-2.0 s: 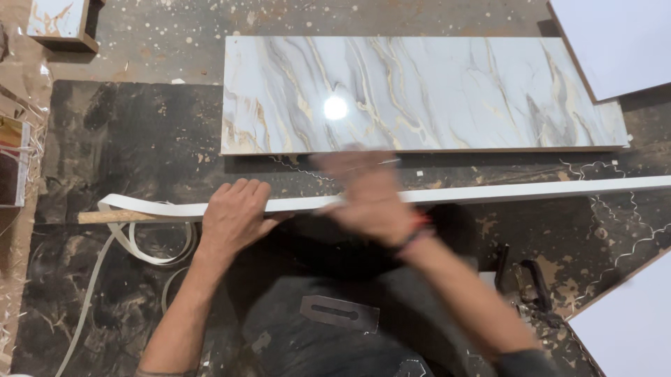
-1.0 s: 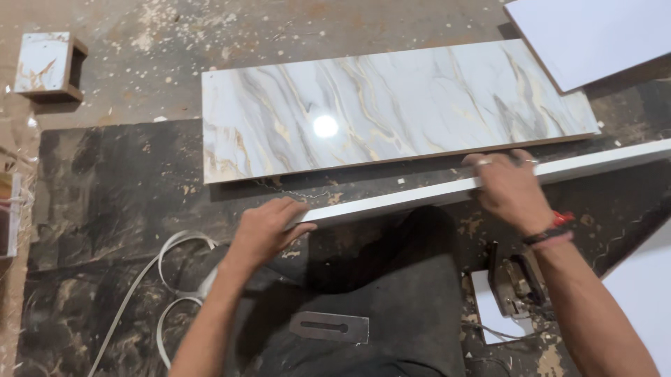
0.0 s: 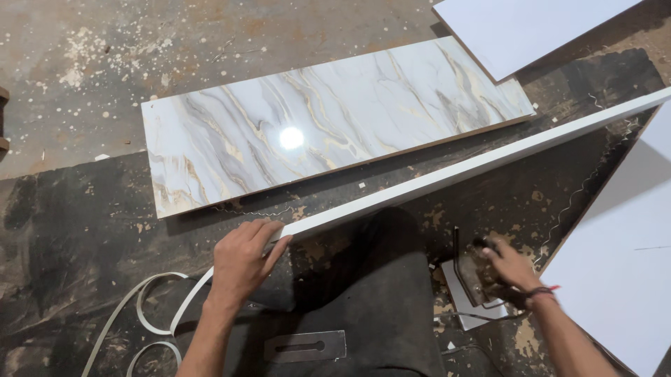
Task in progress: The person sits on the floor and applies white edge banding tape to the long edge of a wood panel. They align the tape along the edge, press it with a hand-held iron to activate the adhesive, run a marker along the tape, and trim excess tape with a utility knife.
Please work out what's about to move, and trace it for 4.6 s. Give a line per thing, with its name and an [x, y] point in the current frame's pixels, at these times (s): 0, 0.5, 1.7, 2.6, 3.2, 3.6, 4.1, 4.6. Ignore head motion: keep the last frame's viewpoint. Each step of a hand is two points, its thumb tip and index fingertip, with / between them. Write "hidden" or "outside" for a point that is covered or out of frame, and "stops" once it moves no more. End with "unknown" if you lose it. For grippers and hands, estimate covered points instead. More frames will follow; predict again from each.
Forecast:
long marble-patterned panel: [472, 176] [434, 194] [374, 209] [433, 188] [428, 196] [431, 193] [425, 199] [418, 205]
white edge banding tape: [285, 230] [289, 230] [221, 277] [221, 270] [220, 287] [227, 284] [218, 284] [213, 285]
old electric iron: [484, 272] [493, 188] [424, 181] [315, 229] [271, 244] [259, 249] stops
left hand: [286, 238]/[277, 227] [290, 240]/[281, 229] [290, 236]/[280, 226] [290, 239]/[281, 230] [278, 234]/[275, 233] [285, 230]/[283, 230] [275, 228]/[276, 228] [275, 235]/[276, 229]
right hand: [480, 244]/[483, 234] [510, 153]/[507, 143] [433, 139]/[438, 139] [321, 187]/[337, 187] [289, 197]/[304, 190] stops

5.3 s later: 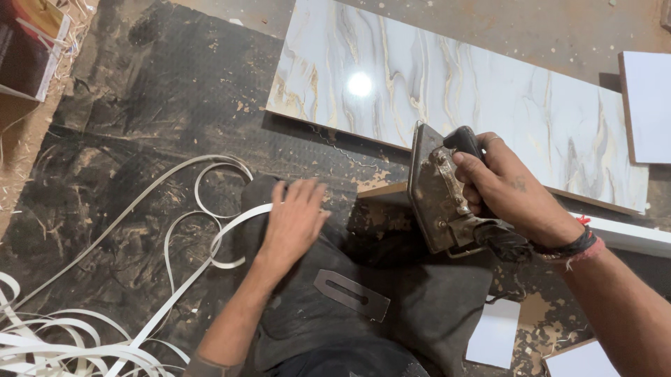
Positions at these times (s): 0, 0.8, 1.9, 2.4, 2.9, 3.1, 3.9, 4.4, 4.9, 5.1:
long marble-patterned panel: [613, 237] [579, 221] outside [653, 241] outside outside [630, 222] [613, 223] [582, 228] [580, 230]
white edge banding tape: [252, 214] [221, 214] stops
old electric iron: [449, 191] [619, 228] [501, 213] [628, 284] [532, 326] [523, 320] [547, 322] stops
left hand: [329, 216]/[323, 185] [392, 195]/[399, 180] [386, 194]/[396, 180] [384, 193]/[388, 180] [391, 207]/[394, 185] [385, 199]/[388, 184] [393, 198]/[392, 183] [402, 201]/[399, 174] [486, 235]/[485, 178] [564, 251]/[565, 194]
right hand: [457, 156]/[457, 157] [641, 199]/[635, 207] [494, 177]/[495, 164] [663, 264]/[663, 266] [542, 302]/[547, 305] [532, 298]/[537, 301] [479, 181]/[489, 164] [423, 163]/[421, 158] [621, 202]/[610, 205] [621, 206]/[605, 209]

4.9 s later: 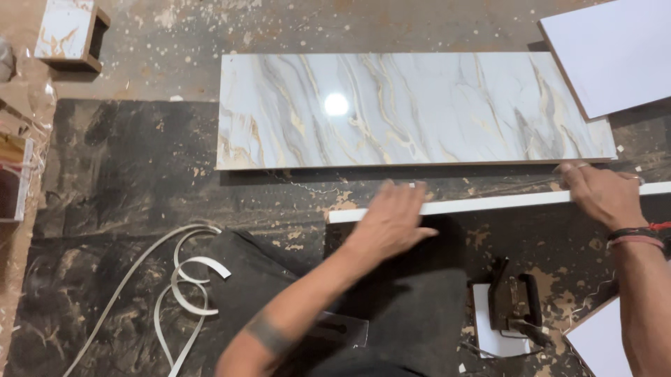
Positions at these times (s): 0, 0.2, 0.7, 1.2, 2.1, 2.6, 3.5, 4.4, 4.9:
long marble-patterned panel: [524, 202] [530, 202] [490, 205] [410, 215] [377, 204] [387, 206] [318, 219] [323, 221] [328, 224]
slotted flat metal blade: [341, 330] [341, 330] [341, 330] [341, 330] [341, 330] [341, 330] [341, 330] [440, 237] [485, 170]
left hand: [435, 234]/[418, 181] [517, 228]/[502, 172] [355, 216]/[344, 200] [152, 209]/[140, 196] [205, 234]/[194, 168] [363, 202]/[371, 181] [287, 241]/[282, 199] [320, 232]/[313, 211] [322, 231]/[313, 211]
right hand: [563, 163]/[560, 167] [564, 168]/[556, 172] [530, 171]/[533, 173] [540, 165]/[541, 179] [467, 209]/[467, 189] [432, 214]/[437, 184] [407, 276]/[409, 259] [450, 242]/[445, 233] [445, 210]/[421, 206]

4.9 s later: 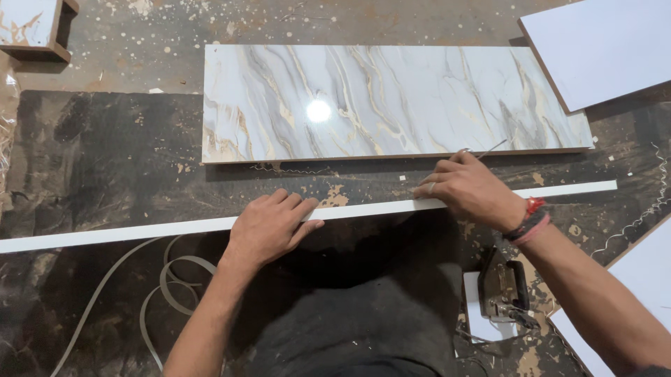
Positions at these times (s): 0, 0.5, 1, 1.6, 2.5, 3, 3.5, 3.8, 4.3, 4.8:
long marble-patterned panel: [325, 215] [310, 218] [290, 215] [422, 196] [443, 197] [358, 206] [344, 213] [341, 216] [410, 206] [422, 208]
slotted flat metal blade: [480, 156] [383, 155] [458, 152] [579, 142] [371, 145] [417, 142] [223, 151] [171, 155] [353, 310] [366, 316]
left hand: [319, 223]/[310, 203] [322, 227]/[305, 204] [222, 231]/[189, 216] [376, 209]/[359, 182] [314, 219]/[280, 201] [182, 221]/[121, 190] [194, 219]/[114, 187] [176, 217]/[47, 198] [190, 243]/[178, 226] [359, 225]/[352, 211]
right hand: [441, 198]/[417, 195] [340, 204]/[334, 205] [415, 186]/[404, 188] [528, 176]/[514, 176] [347, 192]/[338, 199] [384, 184]/[367, 187] [199, 194]/[190, 202] [124, 197]/[121, 204] [356, 308]/[349, 301] [358, 293]/[356, 275]

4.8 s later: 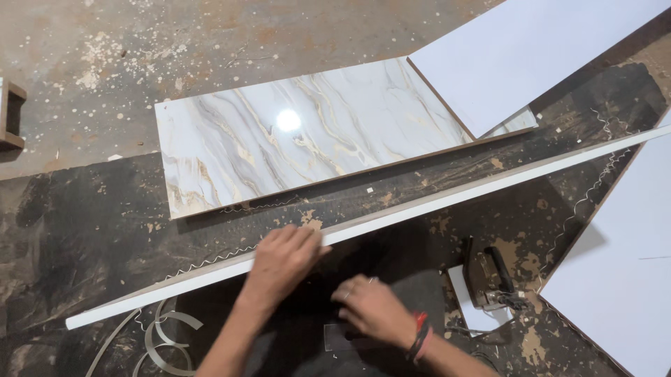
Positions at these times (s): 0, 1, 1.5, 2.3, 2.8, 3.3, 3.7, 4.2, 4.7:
long marble-patterned panel: [383, 219] [405, 197] [574, 148] outside [588, 185] stops
long marble-patterned panel: [341, 133] [341, 133] [341, 133] [341, 133] [341, 133] [341, 133] [341, 133] [345, 116] [342, 153]
left hand: [326, 249]/[316, 237] [179, 274]/[175, 254] [433, 207]/[415, 194] [295, 275]/[285, 266] [292, 278]/[275, 266] [252, 242]/[224, 229] [210, 209]/[161, 196] [202, 203]/[160, 194] [246, 238]/[236, 204]
right hand: [343, 316]/[337, 298] [474, 181]/[470, 164] [420, 207]/[436, 189] [627, 218]/outside [549, 260]/[564, 260] [373, 244]/[370, 231] [363, 213]/[360, 199] [371, 225]/[367, 216] [364, 230]/[360, 219]

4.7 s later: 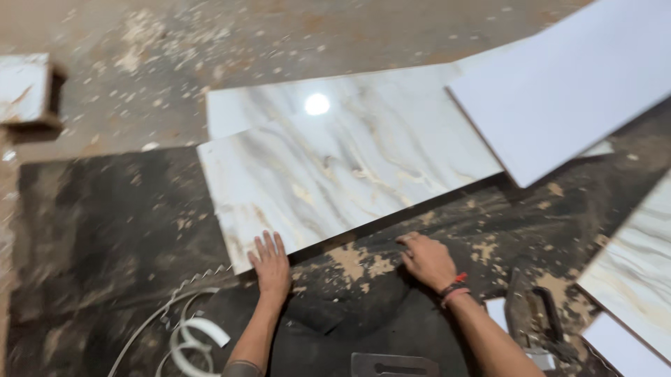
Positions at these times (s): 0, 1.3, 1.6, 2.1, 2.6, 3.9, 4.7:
long marble-patterned panel: [388, 168] [370, 210] [353, 219] [387, 292] [316, 208] [293, 278] [324, 272]
white edge banding tape: [189, 340] [189, 340] [189, 340] [189, 340] [169, 367] [360, 252] [369, 256]
left hand: [278, 246]/[272, 212] [250, 296]/[272, 260] [214, 343]/[234, 289] [97, 354]/[114, 313] [176, 316]/[170, 300] [333, 272]/[317, 234] [317, 272]/[315, 255]
right hand: [402, 251]/[398, 239] [398, 216]/[388, 194] [387, 249]/[377, 227] [362, 314]/[355, 303] [406, 189]/[409, 165] [282, 278]/[282, 258] [416, 250]/[411, 232]

